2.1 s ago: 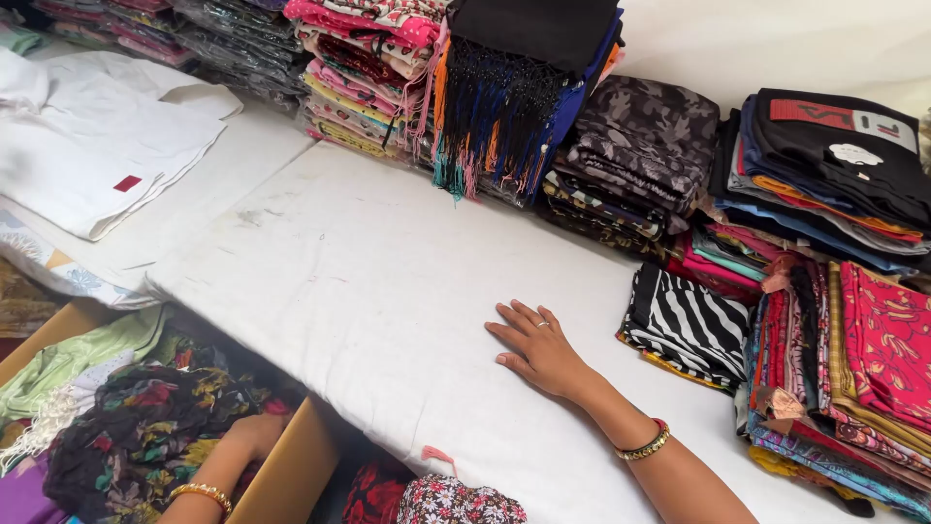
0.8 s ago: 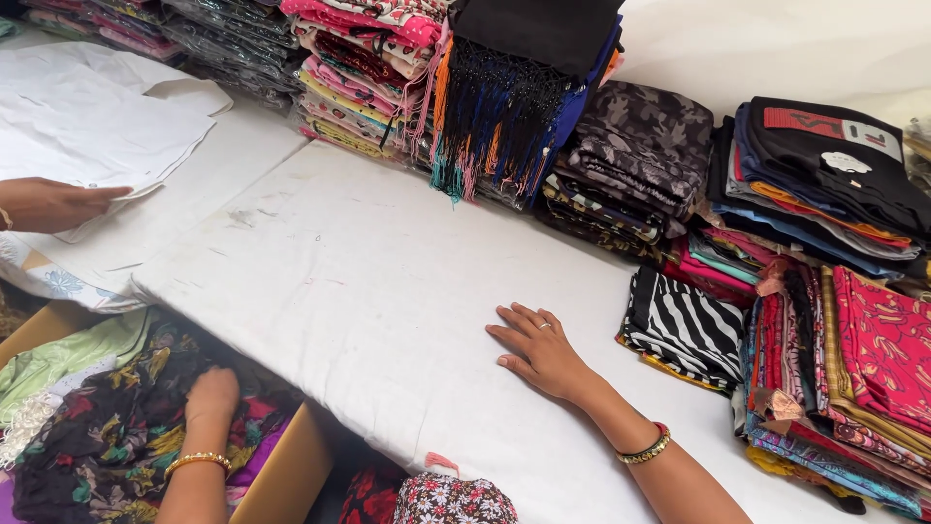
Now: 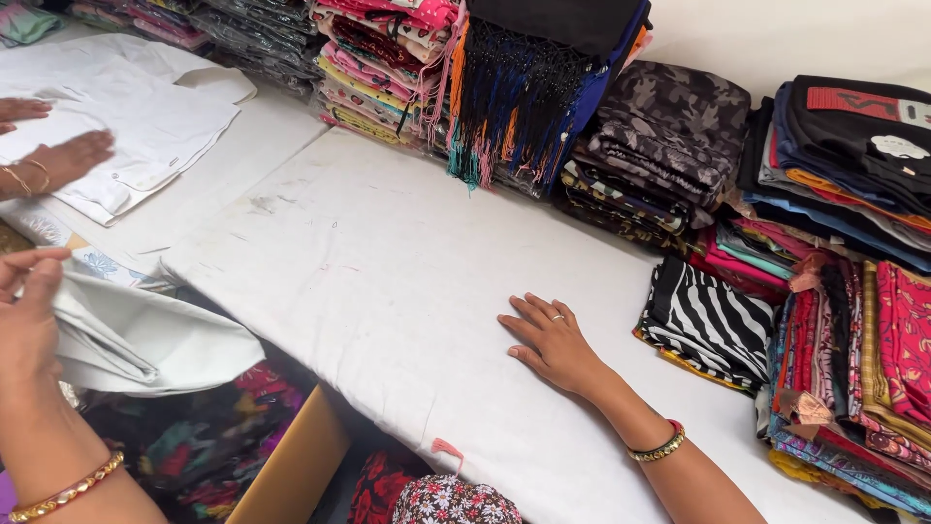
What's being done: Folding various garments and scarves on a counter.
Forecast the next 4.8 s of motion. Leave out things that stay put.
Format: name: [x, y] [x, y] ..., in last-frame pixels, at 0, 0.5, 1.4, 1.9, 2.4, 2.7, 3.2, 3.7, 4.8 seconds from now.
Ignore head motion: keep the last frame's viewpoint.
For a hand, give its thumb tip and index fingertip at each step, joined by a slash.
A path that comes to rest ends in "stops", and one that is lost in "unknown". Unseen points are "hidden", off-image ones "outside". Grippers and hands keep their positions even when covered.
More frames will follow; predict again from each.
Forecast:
white cloth: [145, 342] [132, 351] [514, 225] [535, 311] [541, 320] [549, 309] [507, 253] [548, 320] [548, 277]
left hand: [281, 397]/[284, 376] [289, 368]/[299, 355] [575, 320]/[591, 327] [510, 259]/[509, 239] [557, 289]/[572, 261] [530, 269]/[547, 236] [275, 213]/[265, 201] [239, 226]/[227, 212] [588, 334]/[576, 313]
right hand: [508, 352]/[501, 319] [508, 350]/[502, 317] [582, 297]/[588, 264] [562, 322]/[566, 298] [553, 315]/[576, 273] [613, 286]/[618, 270] [844, 258]/[859, 262] outside [875, 330]/outside

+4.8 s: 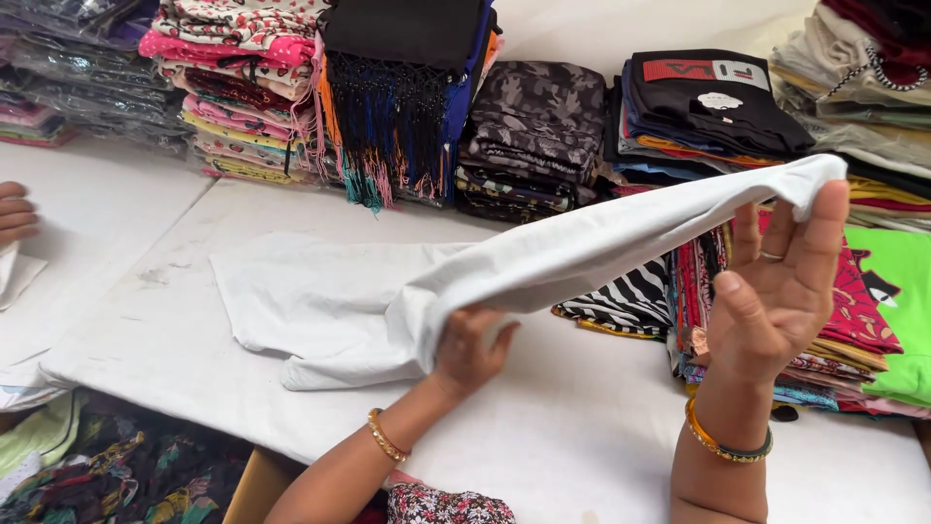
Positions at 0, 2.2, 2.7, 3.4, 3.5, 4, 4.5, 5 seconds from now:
white cloth: [458, 288] hidden [408, 379] [394, 327] [394, 327] [393, 325] [409, 220] [427, 135]

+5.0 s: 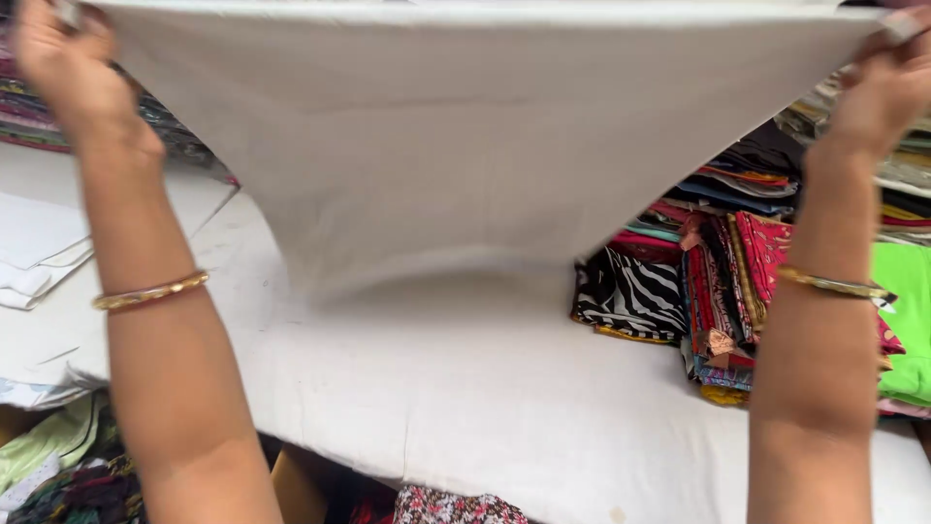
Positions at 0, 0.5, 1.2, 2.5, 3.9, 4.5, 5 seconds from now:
white cloth: [458, 131] [520, 235] [499, 341] [468, 353] [479, 352] [489, 300] [479, 345]
left hand: [109, 31]/[101, 19] [189, 212]/[188, 208] [274, 276]/[278, 269] [326, 298]/[304, 287] [312, 328]/[319, 277] [316, 222]/[326, 188] [435, 295]/[447, 283]

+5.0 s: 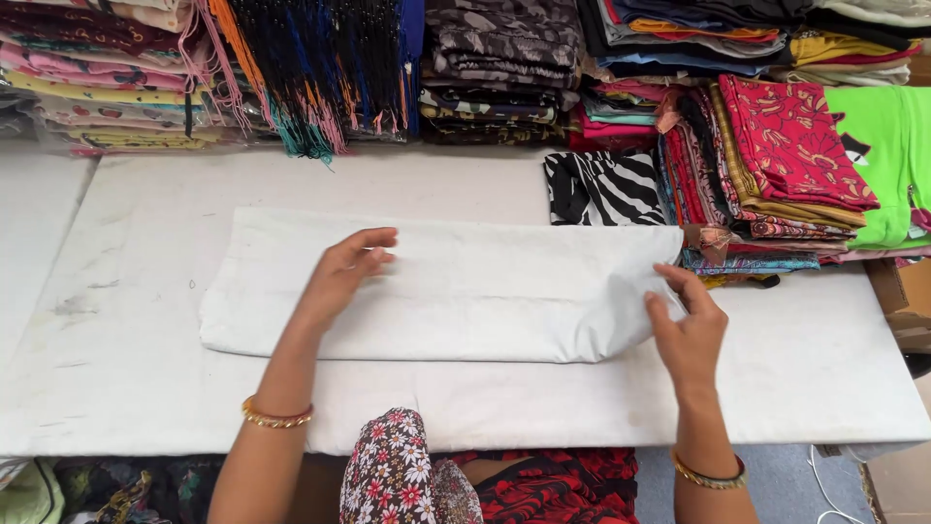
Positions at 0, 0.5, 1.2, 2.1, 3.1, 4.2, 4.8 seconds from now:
white cloth: [444, 291] [380, 287] [376, 283] [392, 297] [461, 285] stops
left hand: [381, 253]/[390, 234] [438, 279]/[420, 225] [409, 305]/[417, 248] [275, 281]/[268, 255] [528, 314]/[535, 266] [534, 342]/[518, 283] [394, 358]/[391, 310]
right hand: [642, 298]/[652, 271] [438, 372]/[424, 332] [434, 352]/[418, 285] [433, 340]/[418, 294] [525, 250]/[525, 213] [486, 272]/[482, 229] [481, 273]/[481, 226]

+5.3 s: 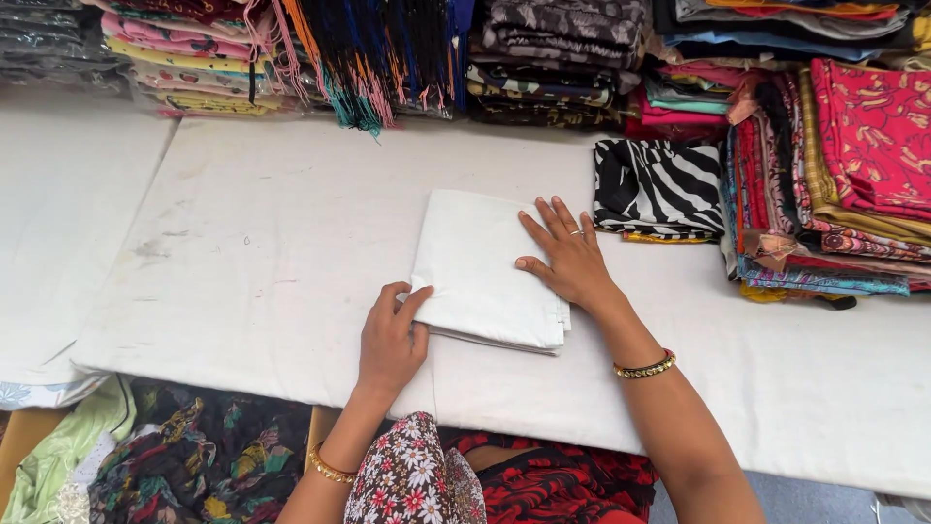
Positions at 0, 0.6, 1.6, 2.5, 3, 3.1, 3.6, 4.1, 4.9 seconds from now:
white cloth: [490, 271] [486, 271] [492, 273] [914, 413] outside outside outside outside [912, 390]
left hand: [417, 324]/[426, 288] [403, 324]/[416, 312] [454, 266]/[456, 233] [773, 420]/[842, 349] [841, 428]/[883, 377] [865, 429]/[910, 395] [878, 433]/[909, 376] [580, 412]/[628, 352] [551, 246]/[573, 220]
right hand: [514, 265]/[521, 216] [513, 268]/[521, 218] [538, 301]/[563, 241] outside outside outside [897, 394]/outside [915, 379]/outside [612, 203]/[628, 190]

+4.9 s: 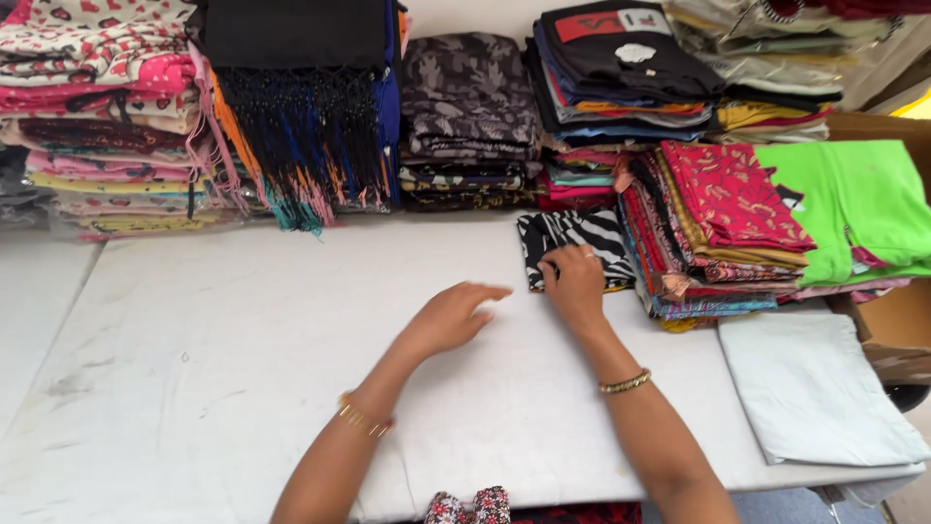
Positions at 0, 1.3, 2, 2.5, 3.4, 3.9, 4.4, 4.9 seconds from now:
left hand: [492, 313]/[507, 287] [114, 411]/[88, 398] outside outside unknown
right hand: [537, 266]/[548, 254] [504, 289]/[510, 255] [441, 388]/[422, 342] [444, 387]/[426, 343] [446, 385]/[427, 340] [448, 385]/[429, 339] [445, 382]/[427, 338] [471, 333]/[457, 287]

